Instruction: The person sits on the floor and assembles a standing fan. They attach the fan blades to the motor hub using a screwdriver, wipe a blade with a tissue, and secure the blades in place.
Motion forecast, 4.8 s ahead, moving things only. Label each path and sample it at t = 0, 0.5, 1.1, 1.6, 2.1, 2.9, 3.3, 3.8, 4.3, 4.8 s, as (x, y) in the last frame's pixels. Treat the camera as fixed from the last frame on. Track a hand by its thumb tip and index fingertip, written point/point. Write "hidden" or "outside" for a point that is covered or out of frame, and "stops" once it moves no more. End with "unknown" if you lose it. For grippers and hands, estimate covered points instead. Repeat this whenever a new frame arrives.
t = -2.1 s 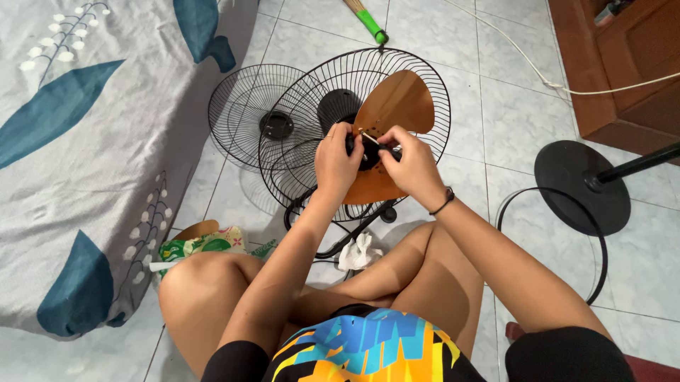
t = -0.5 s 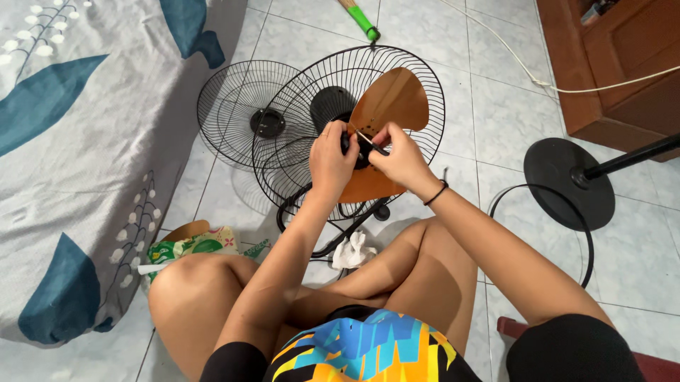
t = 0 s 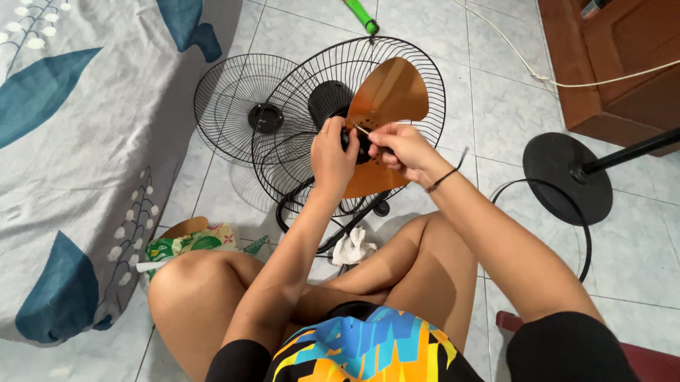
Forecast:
black-handled screwdriver: (377, 141) (375, 140) (373, 143) (376, 151) (378, 161) (378, 148) (378, 152) (375, 145) (369, 150) (490, 177)
left hand: (353, 130)/(345, 126) (356, 132)/(348, 127) (354, 132)/(347, 127) (359, 140)/(361, 126) (358, 137)/(361, 124) (351, 129)/(350, 125) (354, 130)/(347, 125) (351, 128)/(348, 126) (351, 127)/(347, 125) (358, 124)/(349, 109)
right hand: (373, 135)/(374, 138) (374, 145)/(378, 137) (377, 137)/(374, 137) (382, 146)/(373, 138) (380, 169)/(377, 151) (386, 144)/(385, 154) (385, 155)/(372, 162) (375, 151)/(382, 144) (376, 148)/(368, 154) (483, 174)/(477, 172)

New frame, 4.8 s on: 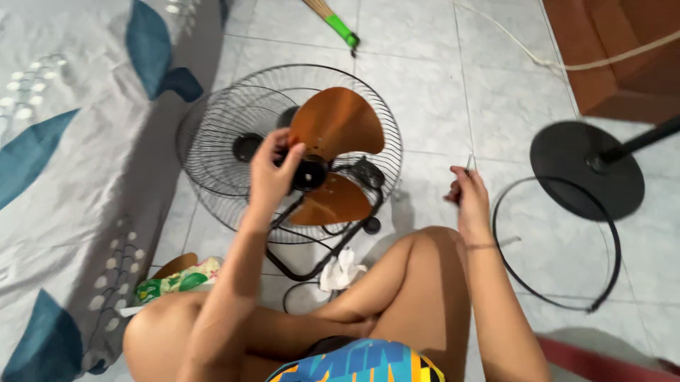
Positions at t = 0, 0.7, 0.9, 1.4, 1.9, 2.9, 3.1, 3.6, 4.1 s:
black-handled screwdriver: (465, 175) (404, 190) (398, 192) (471, 160) (324, 144) (315, 136) (320, 131) (329, 146) (333, 155)
black electric fan with orange blades: (308, 173) (310, 175) (308, 176) (325, 170) (318, 169) (314, 169) (318, 169) (320, 166) (319, 163)
left hand: (302, 143)/(292, 129) (275, 166)/(273, 158) (284, 157)/(282, 152) (304, 151)/(302, 144) (303, 147)/(303, 141) stops
right hand: (457, 173)/(452, 171) (400, 202)/(404, 194) (399, 201)/(400, 199) (445, 153)/(448, 151) (319, 149)/(319, 143) (312, 143)/(317, 135) (316, 142)/(322, 139) (345, 162)/(339, 148) (333, 160)/(336, 151)

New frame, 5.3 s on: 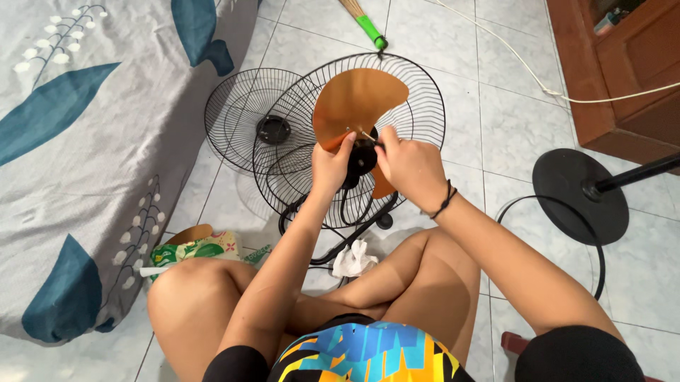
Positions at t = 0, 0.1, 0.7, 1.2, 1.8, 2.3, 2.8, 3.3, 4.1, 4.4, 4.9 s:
black-handled screwdriver: (376, 141) (378, 138) (380, 141) (386, 143) (379, 137) (381, 145) (383, 138) (384, 143) (381, 152) (383, 144) (402, 142)
right hand: (379, 150)/(389, 146) (384, 140)/(391, 141) (382, 150)/(393, 146) (391, 152)/(405, 139) (380, 138)/(392, 142) (389, 157)/(396, 149) (386, 137)/(406, 138) (389, 157)/(405, 150) (390, 167)/(378, 150) (389, 159)/(391, 145) (407, 145)/(424, 145)

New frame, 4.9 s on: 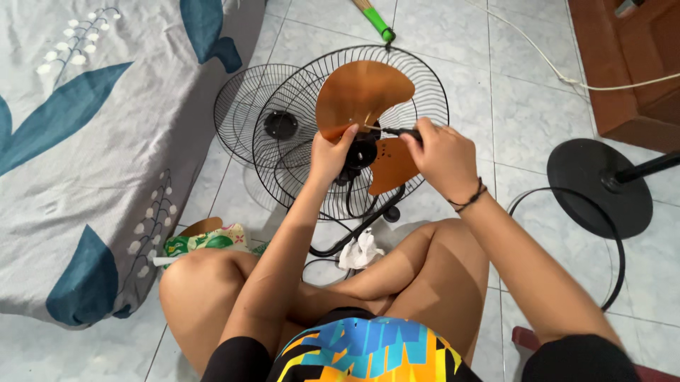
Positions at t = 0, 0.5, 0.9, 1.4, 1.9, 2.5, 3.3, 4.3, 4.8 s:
black-handled screwdriver: (397, 132) (512, 158) (499, 193) (493, 191) (496, 195) (484, 205) (407, 229) (392, 259) (376, 269)
orange fan blade: (202, 226) (202, 226) (202, 226) (202, 226) (216, 233) (207, 231) (356, 199) (335, 217) (342, 217)
crumpled white tissue: (360, 250) (360, 250) (360, 250) (360, 250) (360, 250) (360, 250) (360, 250) (360, 250) (350, 265)
left hand: (354, 128)/(354, 125) (346, 160)/(345, 154) (349, 134)/(348, 129) (301, 145)/(306, 146) (218, 230)/(215, 210) (217, 216)/(211, 208) (304, 201)/(299, 201) (312, 233)/(323, 219) (306, 229)/(321, 215)
right hand: (403, 135)/(419, 134) (527, 173)/(520, 173) (511, 203)/(502, 201) (507, 200)/(497, 198) (510, 202)/(500, 201) (497, 209)/(491, 208) (385, 230)/(384, 218) (370, 259)/(371, 239) (355, 257)/(352, 241)

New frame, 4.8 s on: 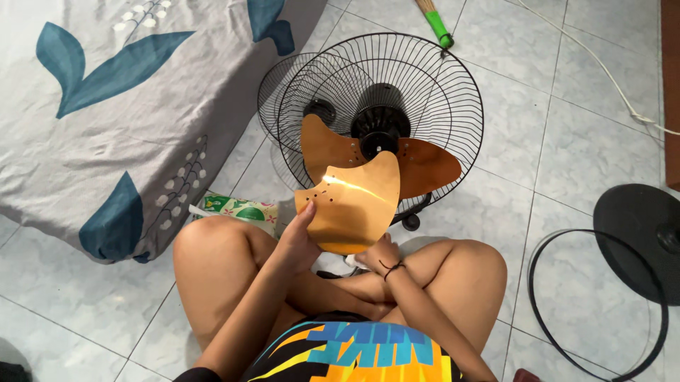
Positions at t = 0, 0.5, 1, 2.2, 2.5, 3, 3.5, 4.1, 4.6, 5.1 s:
black-handled screwdriver: (370, 261) (351, 268) (331, 274) stops
orange fan blade: (351, 205) (372, 208) (361, 200) (370, 223) (358, 207) (369, 208) (375, 209) (363, 199) (367, 205) (407, 199)
crumpled white tissue: (354, 260) (427, 203) (390, 192) (408, 176) (403, 197) (412, 176) (414, 167) (405, 183) (394, 216) (427, 248)
left hand: (311, 206)/(330, 198) (357, 221)/(362, 209) (362, 224)/(371, 211) (348, 237)/(355, 226) (348, 220)/(355, 209) (362, 219)/(369, 210) (352, 197)/(372, 202) (325, 176)/(351, 178) (323, 170)/(365, 185) (379, 196)/(395, 189)
right hand: (360, 252)/(360, 236) (446, 210)/(447, 195) (375, 221)/(382, 183) (413, 185)/(405, 174) (394, 222)/(396, 192) (380, 213)/(410, 163) (389, 204)/(412, 157) (378, 228)/(409, 171) (396, 237)/(396, 217) (435, 206)/(422, 208)

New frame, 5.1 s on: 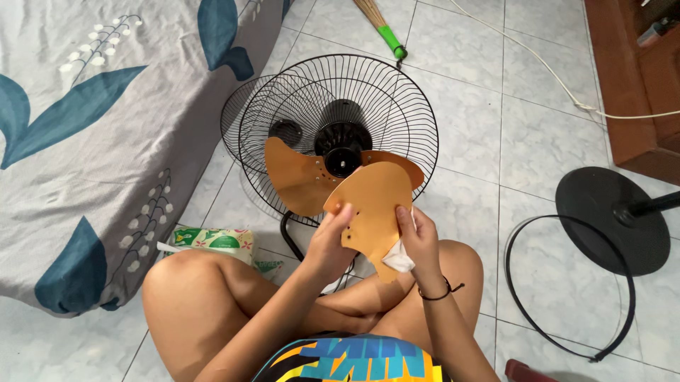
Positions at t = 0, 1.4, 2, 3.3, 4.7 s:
orange fan blade: (372, 210) (324, 170) (333, 197) (315, 189) (338, 112)
crumpled white tissue: (399, 255) (366, 212) (344, 178) (333, 252) (318, 268)
left hand: (345, 211)/(361, 202) (292, 179)/(316, 159) (313, 211)/(348, 194) (285, 193)/(297, 177) (314, 143)/(310, 136)
right hand: (402, 213)/(391, 216) (381, 226)/(361, 215) (324, 238)/(338, 176) (331, 278)/(337, 250) (389, 94)/(382, 82)

